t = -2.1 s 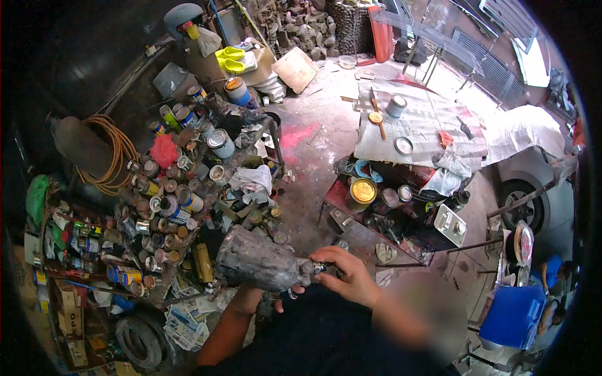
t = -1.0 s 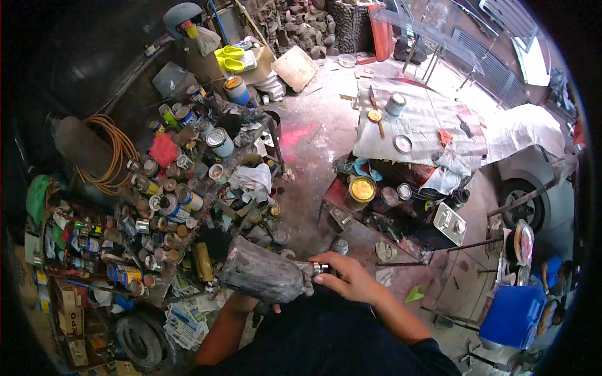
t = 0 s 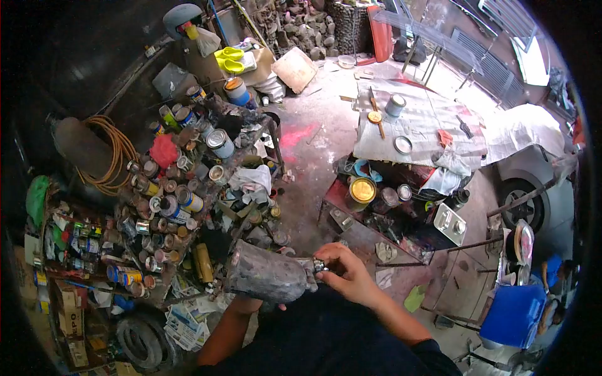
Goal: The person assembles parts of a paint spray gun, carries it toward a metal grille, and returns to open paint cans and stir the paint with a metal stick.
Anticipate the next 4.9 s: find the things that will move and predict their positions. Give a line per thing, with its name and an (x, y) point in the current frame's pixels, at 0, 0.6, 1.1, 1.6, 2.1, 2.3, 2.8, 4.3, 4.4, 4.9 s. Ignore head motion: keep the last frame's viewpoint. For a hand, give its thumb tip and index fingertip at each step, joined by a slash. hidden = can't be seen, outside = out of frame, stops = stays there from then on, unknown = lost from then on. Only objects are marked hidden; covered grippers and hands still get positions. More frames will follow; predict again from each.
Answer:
paint spray gun with metal cup: (273, 274) (269, 275) (278, 286) (275, 278) (280, 283) (277, 283) (280, 285) (294, 289) (298, 291) (274, 292)
left hand: (242, 265)/(279, 255) (246, 267)/(278, 259) (255, 259)/(288, 253) (240, 260)/(274, 254) (258, 255)/(289, 253) (259, 251)/(290, 250) (278, 237)/(304, 244) (286, 252)/(312, 261) (285, 256)/(311, 265) (276, 257)/(303, 268)
right hand: (320, 277)/(319, 258) (321, 276)/(321, 258) (319, 266)/(319, 266) (320, 273)/(318, 259) (323, 270)/(317, 259) (321, 274)/(316, 261) (320, 263)/(317, 253) (323, 252)/(313, 240) (322, 247)/(311, 243) (323, 262)/(325, 268)

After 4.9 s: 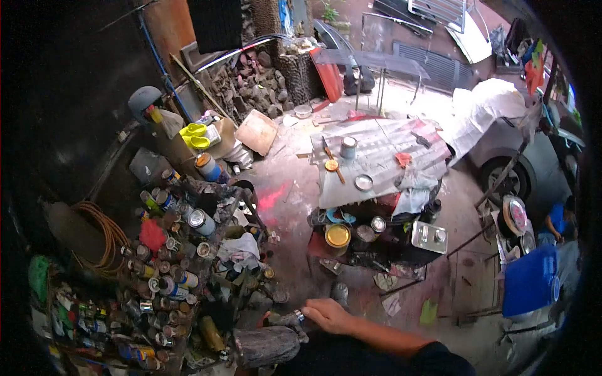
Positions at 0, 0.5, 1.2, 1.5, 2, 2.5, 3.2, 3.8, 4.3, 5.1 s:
paint spray gun with metal cup: (270, 342) (278, 347) (360, 329) (454, 286) (480, 204) (477, 177) (464, 125) (435, 96) (409, 83) (367, 94)
left hand: (265, 314)/(292, 318) (267, 319)/(288, 328) (366, 310)/(369, 308) (455, 287)/(453, 274) (479, 214)/(479, 217) (479, 181)/(473, 182) (468, 127)/(464, 129) (439, 97)/(435, 99) (413, 84)/(410, 86) (371, 94)/(370, 97)
right hand: (303, 310)/(309, 314) (304, 305)/(312, 324) (433, 305)/(416, 318) (463, 339)/(454, 347) (471, 344)/(463, 351) (501, 246)/(496, 255) (489, 167)/(487, 177) (470, 130)/(470, 139) (449, 113)/(448, 121) (399, 88)/(399, 94)

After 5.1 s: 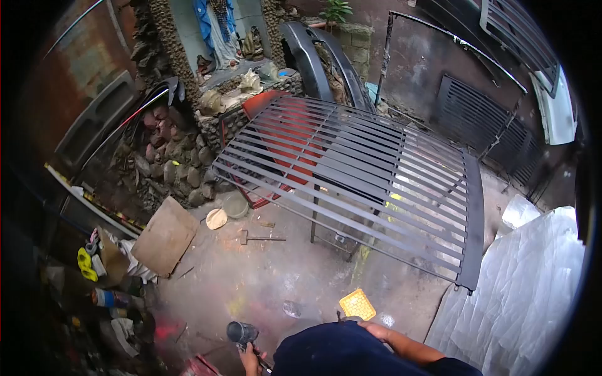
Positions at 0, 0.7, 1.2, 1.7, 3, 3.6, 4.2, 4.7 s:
paint spray gun with metal cup: (243, 337) (230, 297) (219, 269) (224, 280) outside outside outside outside
left hand: (249, 343)/(249, 342) (234, 300)/(232, 301) (225, 273)/(223, 276) (229, 285)/(227, 289) outside outside outside outside
right hand: (357, 323)/(352, 327) (313, 256)/(309, 252) (294, 208)/(293, 205) (267, 195)/(266, 195) (202, 291)/(198, 287) outside outside outside

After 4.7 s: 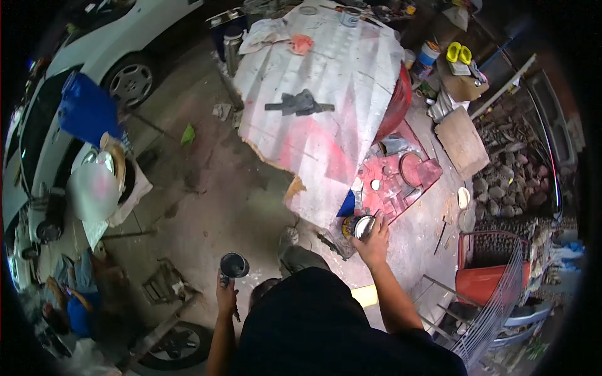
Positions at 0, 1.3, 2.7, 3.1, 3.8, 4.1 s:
paint spray gun with metal cup: (232, 268) (215, 211) (159, 173) (158, 134) (161, 92) (173, 77)
yellow and blue paint can: (358, 227) (380, 248) hidden (318, 174) hidden hidden
dark gray sandpaper scrap: (299, 103) (299, 103) (299, 103) (301, 106) (327, 72) (327, 72)
left hand: (232, 279)/(223, 271) (212, 228)/(211, 223) (153, 179)/(159, 175) (154, 141)/(158, 137) (160, 98)/(163, 99) (163, 82)/(163, 72)
right hand: (355, 239)/(382, 214) (398, 271)/(419, 260) (289, 136)/(299, 134) (297, 99)/(305, 96) (317, 86)/(320, 85) (310, 100)/(315, 97)

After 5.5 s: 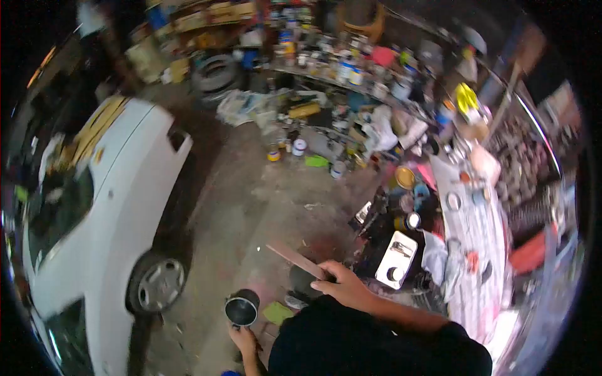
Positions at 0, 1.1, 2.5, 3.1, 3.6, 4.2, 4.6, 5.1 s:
paint spray gun with metal cup: (242, 310) (306, 162) (394, 209) (393, 230) (382, 233) (389, 177) (354, 136) (336, 124)
flat metal stirring stick: (297, 260) (463, 216) stops
rectangular metal thinner can: (395, 260) (395, 260) (386, 253) (372, 278) (387, 259) (399, 249) stops
left hand: (243, 320)/(235, 313) (299, 164)/(300, 159) (381, 200)/(402, 192) (380, 219)/(399, 219) (369, 221)/(387, 211) (378, 170)/(389, 153) (345, 142)/(343, 145) (330, 131)/(327, 134)
right hand: (314, 285)/(317, 273) (441, 214)/(462, 218) (389, 253)/(399, 231) (371, 275)/(386, 253) (390, 263)/(402, 245) (383, 256)/(420, 247) (380, 249)/(419, 250) (388, 247)/(423, 242)

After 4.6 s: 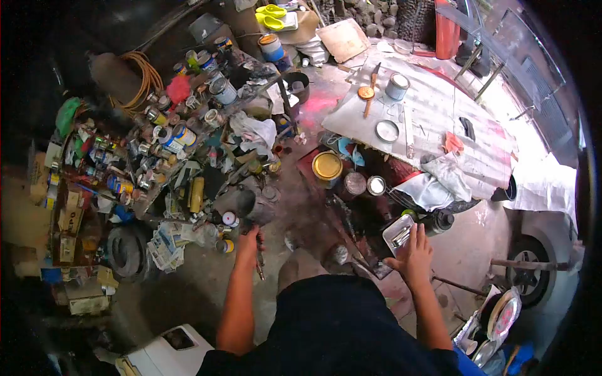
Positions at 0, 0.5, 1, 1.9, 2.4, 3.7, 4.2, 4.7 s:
paint spray gun with metal cup: (254, 210) (231, 220) (235, 218) (267, 204) (259, 194) (346, 170) (340, 175) (321, 139)
paint can with gold lid: (326, 168) (326, 168) (326, 168) (326, 168) (326, 168) (358, 197) (364, 192) (300, 162)
left hand: (257, 226)/(259, 229) (237, 232)/(238, 237) (240, 233)/(239, 233) (270, 220)/(250, 205) (260, 208)/(251, 199) (334, 180)/(324, 162) (327, 189)/(318, 164) (287, 182)/(299, 132)
right hand: (388, 262)/(416, 226) (392, 254)/(412, 216) (393, 254)/(412, 215) (387, 254)/(412, 216) (339, 209)/(353, 172) (344, 211)/(371, 175) (347, 207)/(377, 169) (287, 171)/(311, 129)

